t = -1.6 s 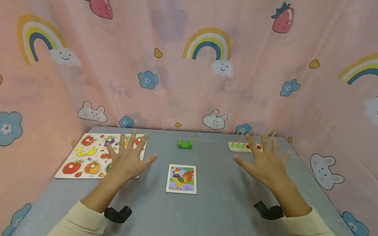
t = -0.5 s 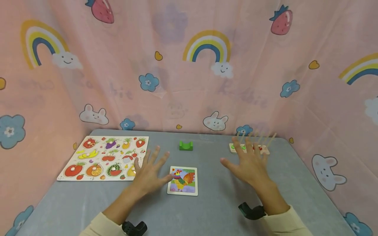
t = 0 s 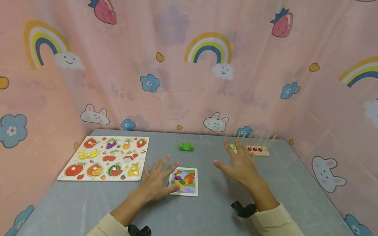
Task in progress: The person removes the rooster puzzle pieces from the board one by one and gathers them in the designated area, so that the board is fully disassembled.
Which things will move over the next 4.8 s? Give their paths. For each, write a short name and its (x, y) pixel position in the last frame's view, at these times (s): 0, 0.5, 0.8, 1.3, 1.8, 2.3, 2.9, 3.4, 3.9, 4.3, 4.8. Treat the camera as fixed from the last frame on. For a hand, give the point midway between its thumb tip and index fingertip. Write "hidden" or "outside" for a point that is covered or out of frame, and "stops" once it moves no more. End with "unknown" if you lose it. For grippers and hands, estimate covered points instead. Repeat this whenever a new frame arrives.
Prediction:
left hand: (185, 174) (187, 180) (189, 184) stops

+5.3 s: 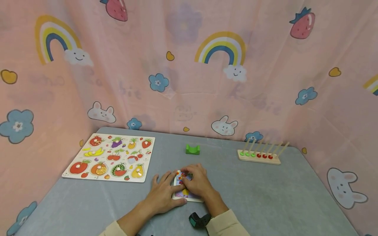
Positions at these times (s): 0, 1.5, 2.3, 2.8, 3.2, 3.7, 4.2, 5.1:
rooster head puzzle piece: (183, 176) (206, 165) (228, 164) (226, 171) (225, 174) stops
right hand: (187, 174) (211, 163) (234, 162) (232, 169) (231, 173) (231, 174) (227, 165) (204, 164)

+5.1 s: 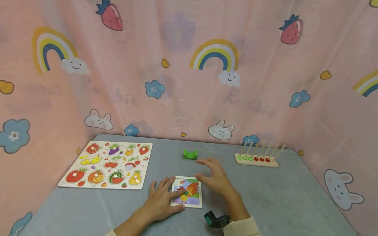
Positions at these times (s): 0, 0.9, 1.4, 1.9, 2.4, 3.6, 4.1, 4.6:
light blue puzzle piece: (188, 182) (188, 182) (188, 183) (187, 183) (187, 183) (193, 177) (208, 175) (225, 173)
right hand: (201, 168) (193, 180) (193, 182) (194, 181) (193, 181) (199, 175) (212, 174) (230, 171)

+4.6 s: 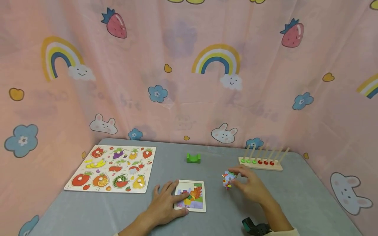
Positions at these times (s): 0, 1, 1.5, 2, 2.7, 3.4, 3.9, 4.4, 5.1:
light blue puzzle piece: (229, 176) (243, 183) (243, 185) stops
right hand: (233, 174) (249, 180) (249, 183) (249, 174) (222, 170) (204, 175) (201, 182) (201, 186) (201, 187)

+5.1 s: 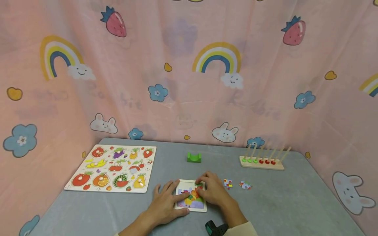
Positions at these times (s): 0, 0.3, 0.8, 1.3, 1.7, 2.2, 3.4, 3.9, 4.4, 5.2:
green and orange puzzle piece: (199, 186) (199, 186) (200, 187) (199, 187) (202, 184) (208, 180) (237, 180) (250, 180) (260, 182) (262, 187)
right hand: (202, 186) (202, 186) (204, 186) (204, 184) (207, 182) (213, 179) (241, 177) (254, 176) (263, 179) (266, 184)

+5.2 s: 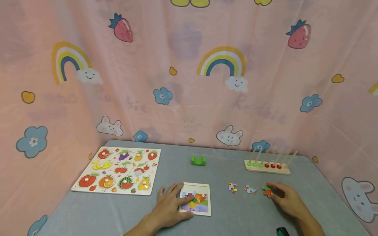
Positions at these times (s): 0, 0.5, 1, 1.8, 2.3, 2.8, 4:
right hand: (272, 189) (271, 184) (258, 179) (236, 177) (220, 177) (208, 179) (195, 192)

